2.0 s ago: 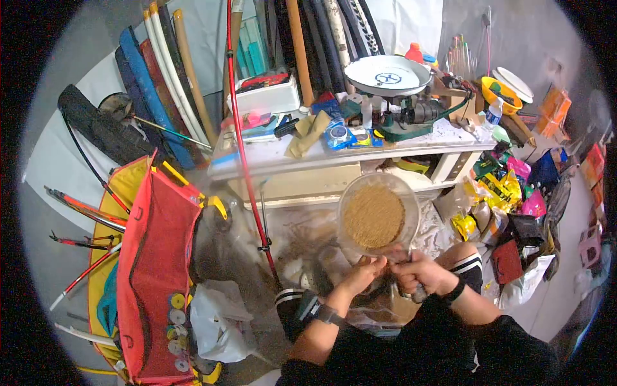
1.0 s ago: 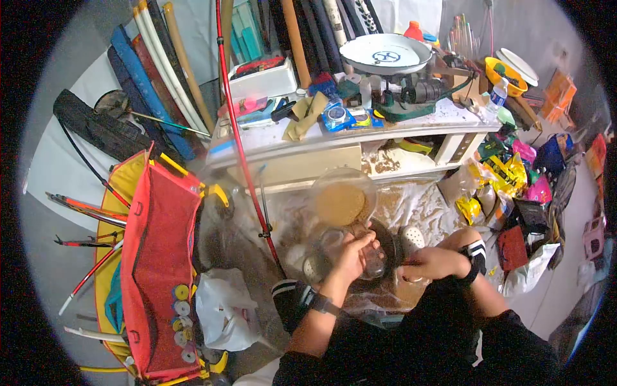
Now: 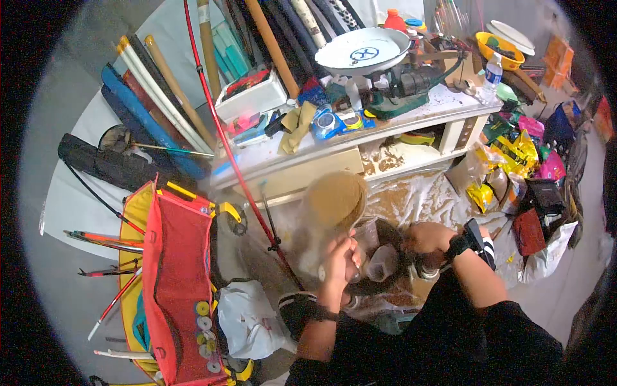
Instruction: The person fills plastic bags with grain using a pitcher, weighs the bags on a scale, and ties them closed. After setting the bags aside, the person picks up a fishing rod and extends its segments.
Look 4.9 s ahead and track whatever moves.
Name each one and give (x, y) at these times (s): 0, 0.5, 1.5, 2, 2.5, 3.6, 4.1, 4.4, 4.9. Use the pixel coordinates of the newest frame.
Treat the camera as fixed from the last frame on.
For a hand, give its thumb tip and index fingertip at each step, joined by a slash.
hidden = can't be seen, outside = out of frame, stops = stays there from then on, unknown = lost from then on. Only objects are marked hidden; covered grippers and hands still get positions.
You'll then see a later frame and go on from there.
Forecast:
clear plastic pitcher: (335, 201) (335, 201) (355, 204) (359, 217) (391, 170) (408, 107) (390, 15) (382, 15) outside
left hand: (349, 238)/(353, 231) (349, 243)/(355, 235) (380, 242)/(382, 234) (387, 251)/(390, 239) (388, 262)/(390, 252) (381, 267)/(384, 258) (379, 266)/(383, 257) (375, 264)/(378, 257) (375, 261)/(379, 254)
right hand: (406, 250)/(410, 243) (406, 249)/(410, 241) (375, 245)/(371, 244) (384, 250)/(387, 256) (407, 224)/(410, 228) (460, 167)/(448, 169) (418, 37)/(426, 49) (413, 37)/(423, 40) (412, 8)/(416, 6)

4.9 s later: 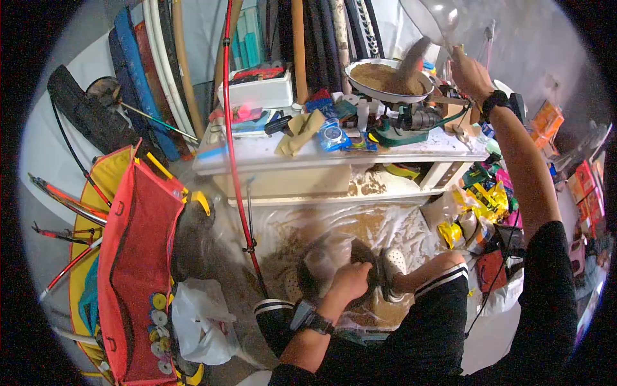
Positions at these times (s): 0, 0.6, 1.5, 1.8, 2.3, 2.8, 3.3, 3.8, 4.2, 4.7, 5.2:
clear plastic pitcher: (431, 17) (325, 227) (344, 219) (347, 221) (355, 218) (364, 224) (377, 224) (386, 236) (348, 215) (348, 214) (357, 219)
left hand: (362, 277)/(365, 270) (369, 259)/(381, 241) (369, 253)/(372, 262) (369, 256)/(370, 265) (372, 253)/(373, 262) (375, 259)/(375, 268) (383, 262)/(383, 269) (388, 276)/(386, 276) (360, 253)/(355, 250) (359, 252)/(355, 252) (365, 256)/(361, 252)
right hand: (456, 61)/(459, 60) (373, 283)/(363, 270) (574, 105)/(562, 79) (461, 119)/(458, 105) (422, 116)/(422, 95) (447, 103)/(446, 96) (423, 178)/(421, 174) (402, 195)/(401, 203) (399, 195)/(401, 187) (407, 193)/(407, 190) (410, 193)/(410, 190)

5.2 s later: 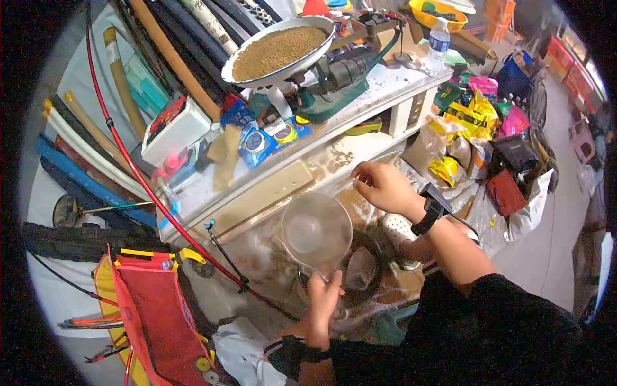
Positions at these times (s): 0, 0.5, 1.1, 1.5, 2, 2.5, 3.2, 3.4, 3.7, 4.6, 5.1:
clear plastic pitcher: (315, 233) (320, 231) (323, 230) (320, 229) (323, 228) (327, 229) (330, 230) (332, 230) (337, 228) (329, 226) (294, 259)
white enamel weighing pan: (280, 52) (280, 52) (280, 52) (280, 52) (280, 52) (280, 52) (280, 52) (280, 52) (277, 52) (282, 35) (338, 190)
left hand: (340, 271)/(335, 268) (342, 271)/(335, 266) (344, 271)/(338, 269) (340, 270)/(334, 268) (342, 270)/(334, 266) (348, 273)/(337, 269) (347, 281)/(340, 273) (347, 280)/(341, 277) (348, 278)/(343, 268) (347, 273)/(335, 261) (319, 301)/(312, 293)
right hand: (359, 183)/(360, 176) (361, 181)/(359, 166) (389, 75)/(394, 51) (380, 42)/(383, 20) (353, 52)/(358, 29) (348, 91)/(347, 93) (329, 56)/(334, 66) (332, 46)/(336, 41) (310, 18)/outside (328, 25)/(323, 30) (411, 189)/(401, 188)

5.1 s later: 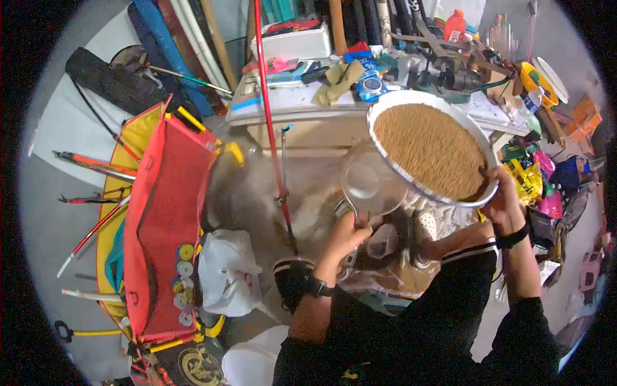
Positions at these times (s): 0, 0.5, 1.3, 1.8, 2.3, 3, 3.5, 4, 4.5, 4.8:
clear plastic pitcher: (372, 180) (351, 229) (364, 246) (359, 259) (356, 265) (358, 268) (354, 268) (358, 272) stops
white enamel weighing pan: (432, 149) (395, 158) (373, 177) (362, 180) (356, 182) (361, 183) (373, 180) (369, 188) (368, 192) (369, 187)
left hand: (371, 227)/(367, 219) (350, 278)/(339, 274) (362, 289)/(349, 280) (354, 307)/(341, 298) (353, 310)/(335, 299) (357, 310)/(334, 298) (352, 307)/(336, 302) stops
right hand: (490, 166)/(480, 165) (441, 196)/(430, 192) (416, 213)/(413, 205) (400, 217)/(397, 211) (403, 225)/(400, 203) (406, 226)/(400, 205) (419, 222)/(415, 199) (419, 229)/(413, 205) (417, 230)/(411, 210) (415, 230)/(410, 203)

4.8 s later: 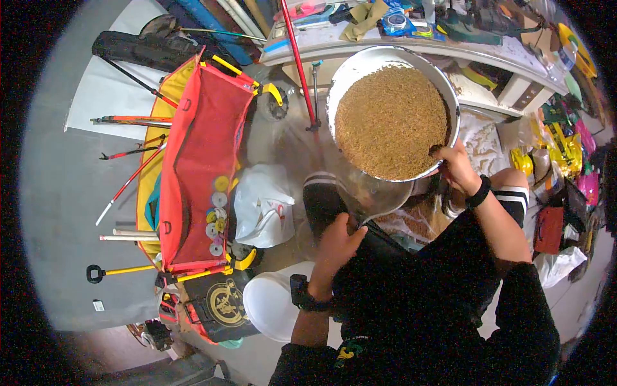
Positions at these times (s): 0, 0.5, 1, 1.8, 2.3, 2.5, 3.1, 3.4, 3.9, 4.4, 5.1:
clear plastic pitcher: (374, 195) (374, 196) (376, 195) (397, 145) (402, 134) (403, 131) (401, 130) (401, 129) (402, 130) (400, 132) (396, 131)
white enamel weighing pan: (393, 114) (394, 114) (394, 114) (428, 81) (445, 81) (447, 81) (447, 82) (446, 79) (452, 68) (441, 70) (435, 78)
left hand: (367, 229)/(352, 220) (366, 228)/(352, 222) (368, 226)/(352, 222) (385, 172)/(372, 169) (387, 163)/(377, 156) (390, 159)/(382, 150) (389, 157)/(380, 150) (390, 157)/(381, 149) (388, 161)/(379, 152) stops
right hand: (434, 155)/(431, 127) (438, 155)/(433, 128) (440, 153)/(435, 126) (466, 122)/(464, 101) (475, 124)/(477, 107) (477, 126)/(477, 110) (476, 128)/(478, 111) (478, 125)/(479, 108) (492, 120)/(489, 98) (477, 117)/(477, 97) (470, 124)/(469, 109)

